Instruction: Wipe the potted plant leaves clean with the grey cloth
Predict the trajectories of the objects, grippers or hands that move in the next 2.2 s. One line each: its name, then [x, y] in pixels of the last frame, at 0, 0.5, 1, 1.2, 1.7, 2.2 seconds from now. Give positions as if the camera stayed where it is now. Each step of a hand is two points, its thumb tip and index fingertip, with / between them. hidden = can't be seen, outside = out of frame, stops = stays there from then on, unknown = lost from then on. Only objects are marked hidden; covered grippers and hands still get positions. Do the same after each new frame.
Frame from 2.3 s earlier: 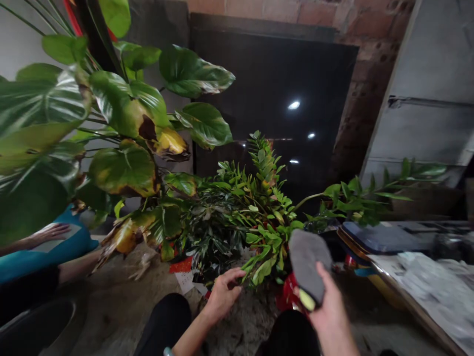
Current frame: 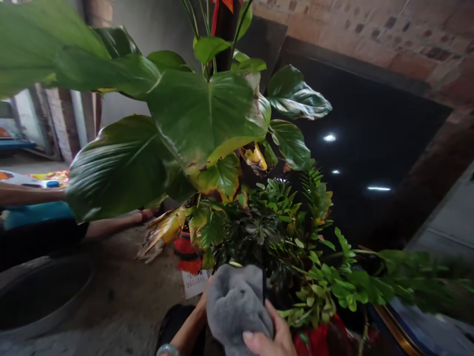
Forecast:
grey cloth: [237, 307] [242, 311] [250, 309] [273, 254] [299, 260] [310, 274]
left hand: [230, 271]/[229, 281] [230, 277]/[223, 285] [232, 282]/[228, 291] [234, 283]/[230, 291] [234, 283]/[230, 291] [234, 285]/[234, 288]
right hand: [251, 319]/[261, 297] [256, 326]/[267, 289] [261, 318]/[273, 293] [271, 274]/[288, 258] [299, 275]/[305, 264] [310, 282]/[313, 276]

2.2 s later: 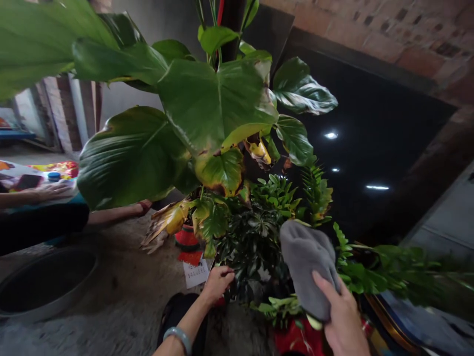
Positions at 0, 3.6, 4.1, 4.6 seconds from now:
grey cloth: [310, 265] [292, 276] [304, 285] hidden
left hand: [235, 274]/[235, 277] [237, 267]/[240, 260] [245, 273]/[233, 276] [243, 274]/[236, 273]
right hand: [309, 272]/[312, 267] [299, 285]/[298, 272] [306, 290]/[306, 286] unknown

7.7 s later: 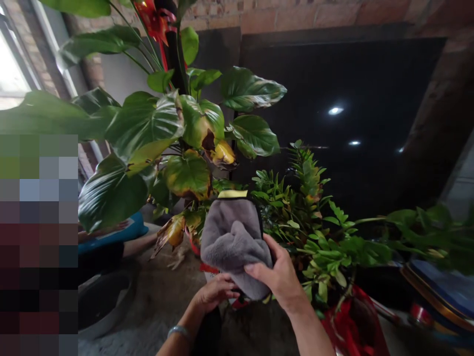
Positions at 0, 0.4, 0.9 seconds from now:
grey cloth: [235, 243] [258, 289] [268, 283]
right hand: [246, 266]/[250, 242] [270, 295]/[275, 269] [275, 286]/[279, 272]

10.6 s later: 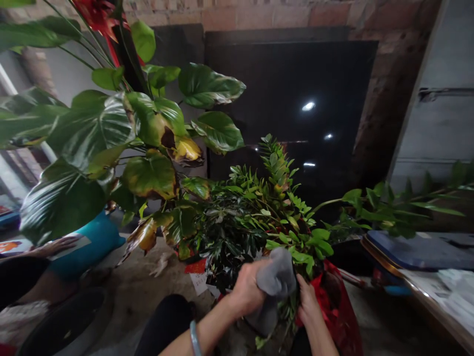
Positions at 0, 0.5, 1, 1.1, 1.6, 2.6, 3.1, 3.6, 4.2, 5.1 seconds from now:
grey cloth: [274, 285] [264, 275] [259, 272] [245, 235] [217, 228] [184, 226] [186, 223] [206, 226] [229, 211] [262, 222]
left hand: [273, 281]/[280, 271] [249, 273]/[266, 253] [244, 281]/[261, 258] [237, 251]/[246, 228] [213, 244]/[219, 224] [179, 241]/[186, 226] [185, 232]/[186, 217] [202, 238]/[207, 225] [225, 233]/[229, 216] [256, 234]/[262, 218]

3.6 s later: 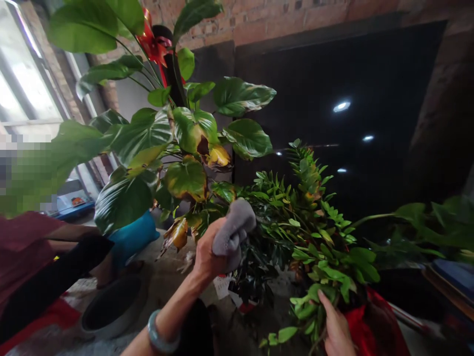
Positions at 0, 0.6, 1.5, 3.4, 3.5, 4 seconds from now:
grey cloth: [235, 230] [258, 218] [294, 232] [260, 272] [247, 234] [231, 232]
left hand: [231, 242]/[236, 229] [253, 240]/[258, 222] [286, 245]/[294, 229] [249, 271]/[260, 256] [243, 245]/[250, 233] [223, 245]/[229, 231]

